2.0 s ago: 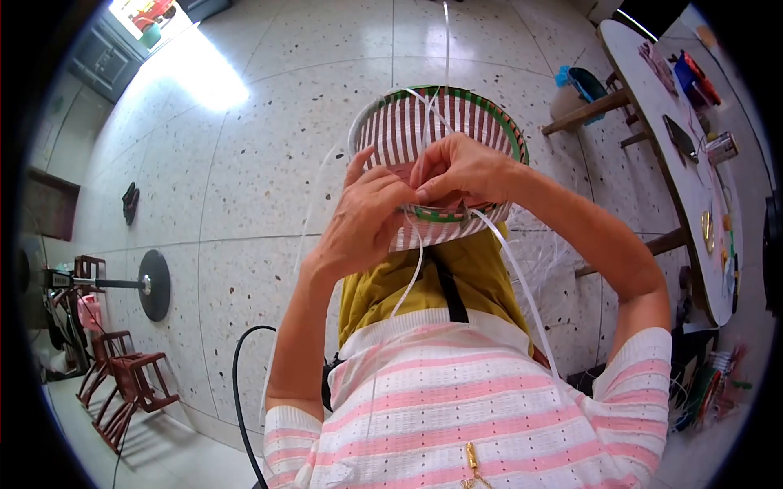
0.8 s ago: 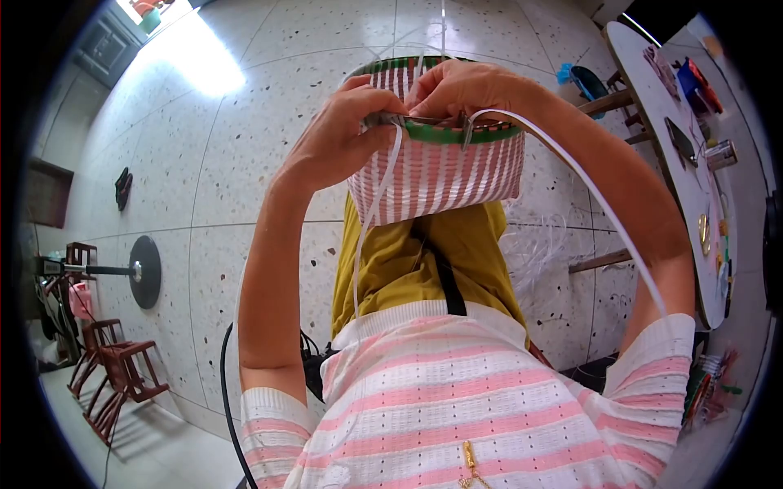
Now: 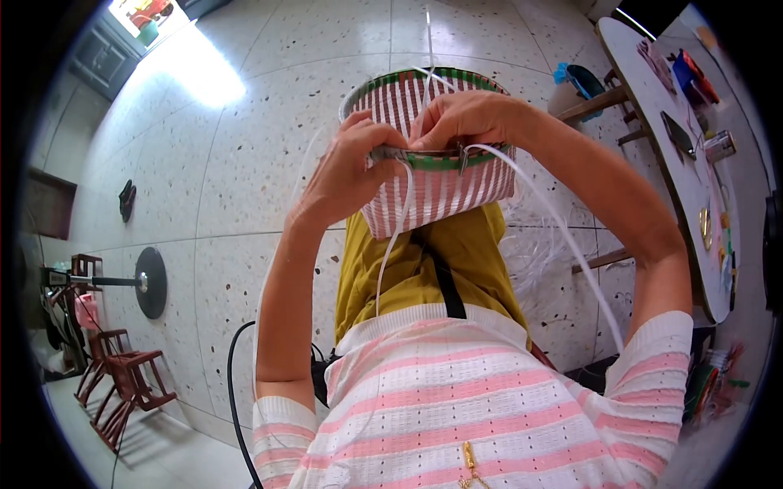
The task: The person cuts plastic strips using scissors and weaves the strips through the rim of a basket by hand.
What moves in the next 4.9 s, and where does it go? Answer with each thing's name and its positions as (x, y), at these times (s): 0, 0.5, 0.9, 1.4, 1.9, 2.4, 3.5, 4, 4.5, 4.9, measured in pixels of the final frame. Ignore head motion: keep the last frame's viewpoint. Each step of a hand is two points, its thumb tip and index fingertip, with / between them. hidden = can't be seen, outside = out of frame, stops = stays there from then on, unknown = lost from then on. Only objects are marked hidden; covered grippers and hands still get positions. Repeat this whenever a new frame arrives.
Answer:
red and white woven basket: (429, 152) (435, 139) (436, 137) (435, 136) (437, 138) (437, 136) (438, 136) (438, 135) (433, 130) (433, 130)
long white plastic strip: (400, 222) (436, 221) (445, 219) (476, 238) (475, 259) (459, 246) (470, 250) (514, 233) (467, 207) (471, 203)
left hand: (391, 162)/(399, 153) (411, 181)/(416, 164) (418, 181)/(422, 164) (422, 178)/(418, 167) (426, 179)/(421, 172) (424, 185)/(423, 175) (425, 183)/(424, 175) (424, 190)/(425, 179) stops
right hand: (410, 151)/(409, 152) (452, 198)/(449, 189) (439, 200)/(444, 192) (495, 312)/(503, 304) (575, 367)/(578, 361) (453, 244)/(453, 245) (552, 347)/(556, 342) (499, 261)/(481, 244) (443, 155)/(463, 162) (454, 153)/(466, 154)

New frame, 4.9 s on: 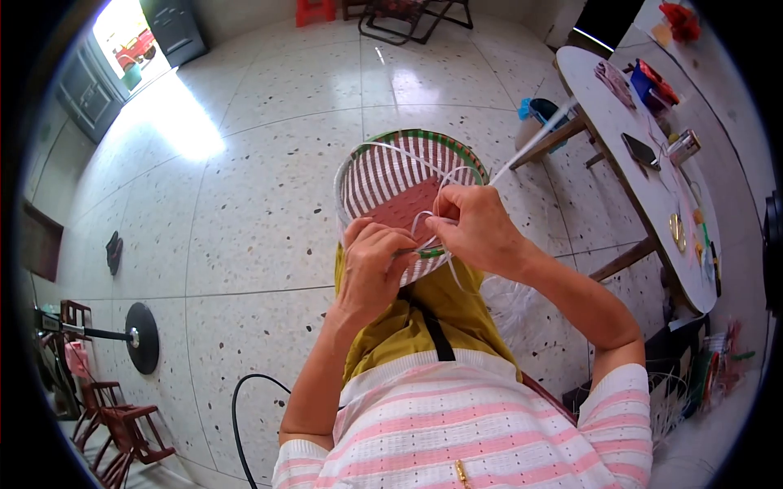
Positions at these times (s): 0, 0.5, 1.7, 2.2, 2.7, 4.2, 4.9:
red and white woven basket: (411, 200) (415, 202) (414, 205) (420, 206) (418, 204) (422, 213) (425, 217)
long white plastic strip: (450, 263) (437, 284) (454, 289) (510, 269) (538, 211) (537, 317) (558, 243)
left hand: (412, 256)/(411, 248) (412, 257)/(408, 245) (405, 250)/(403, 242) (413, 256)/(411, 250) (421, 258)/(414, 249) (431, 302)/(421, 290) (431, 311)/(420, 294)
right hand: (431, 221)/(442, 220) (427, 232)/(431, 245) (475, 304)/(485, 308) (541, 277)/(549, 279) (584, 234)/(574, 159) (424, 268)/(425, 264) (426, 298)/(426, 293)

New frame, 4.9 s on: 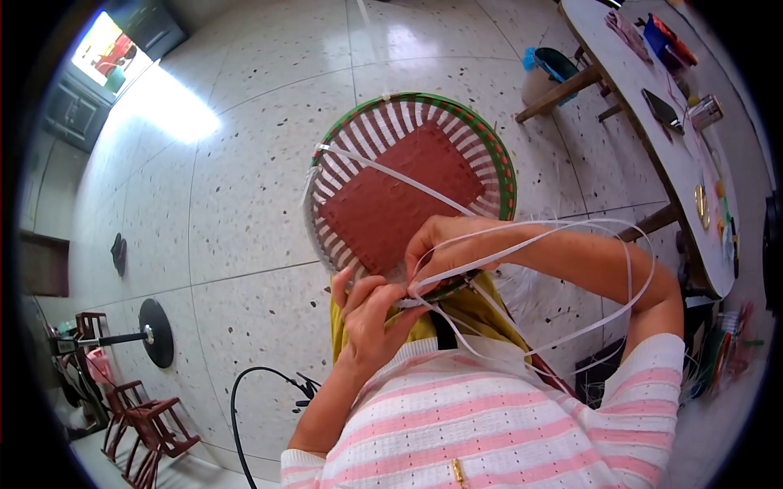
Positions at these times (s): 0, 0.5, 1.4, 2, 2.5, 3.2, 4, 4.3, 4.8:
red and white woven basket: (410, 196) (412, 193) (398, 191) (397, 190) (385, 180) (395, 174) (388, 175) (388, 176) (358, 172)
long white plastic strip: (575, 226) (564, 274) (562, 136) (556, 109) (435, 204) (417, 206) (464, 332) (544, 335) (557, 200)
left hand: (422, 305)/(406, 291) (420, 302)/(401, 285) (417, 290)/(389, 273) (411, 282)/(386, 266) (395, 253)/(375, 236) (406, 226)/(393, 215) (411, 215)/(395, 193) (407, 210)/(395, 189) (391, 186)/(370, 165)
right hand: (413, 295)/(416, 285) (412, 294)/(419, 290) (399, 280)/(408, 275) (396, 267)/(400, 265) (442, 203)/(442, 197) (436, 257)/(435, 241) outside unknown

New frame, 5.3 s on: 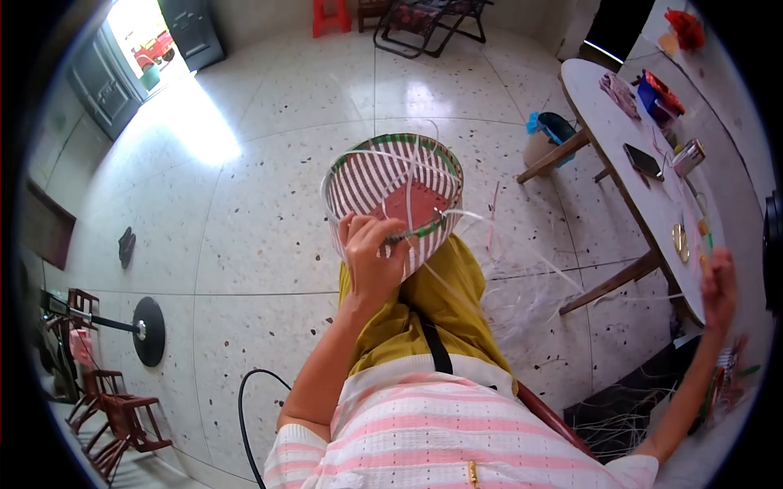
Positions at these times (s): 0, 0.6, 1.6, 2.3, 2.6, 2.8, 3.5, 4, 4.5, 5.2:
red and white woven basket: (394, 202) (405, 205) (404, 206) (404, 207) (403, 206) (403, 205) (402, 204) (404, 206) (406, 211) (418, 209)
long white plastic strip: (538, 308) (415, 299) (457, 122) (470, 74) (478, 95) (463, 86) (417, 273) (446, 282) (537, 257) (589, 225)
left hand: (407, 239)/(398, 227) (407, 266)/(402, 255) (411, 268)/(409, 256) (409, 266)/(397, 243) (411, 266)/(398, 243) (409, 264)/(399, 246) (408, 255)/(398, 243) (406, 252)/(397, 240) stops
right hand: (726, 263)/(720, 261) (475, 252)/(459, 247) (494, 50)/(481, 64) (491, 74)/(497, 86) (513, 71)/(510, 68) (502, 55)/(500, 51) (431, 281)/(444, 277) (481, 307)/(483, 303) (645, 276)/(639, 255) (754, 212)/(753, 207)

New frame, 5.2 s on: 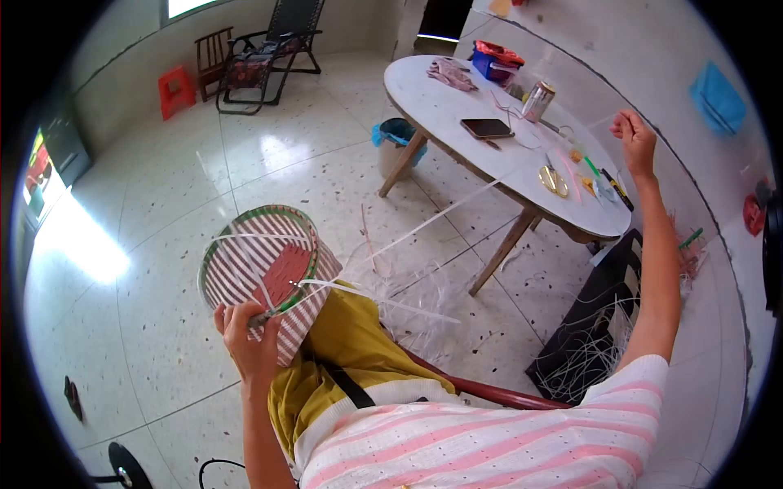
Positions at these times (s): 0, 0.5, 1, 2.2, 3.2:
red and white woven basket: (269, 275) (259, 275) (255, 274) (262, 283) (258, 291)
long white plastic strip: (447, 211) (398, 355) (366, 374) (360, 375) (332, 324)
left hand: (273, 320)/(260, 314) (277, 321)/(266, 313) (281, 322)/(266, 303) (270, 313)/(263, 308) (249, 292)/(242, 288)
right hand: (620, 115)/(616, 111) (380, 153)/(373, 167) (254, 244)/(259, 257) (260, 290)/(260, 286) (252, 282)/(251, 278)

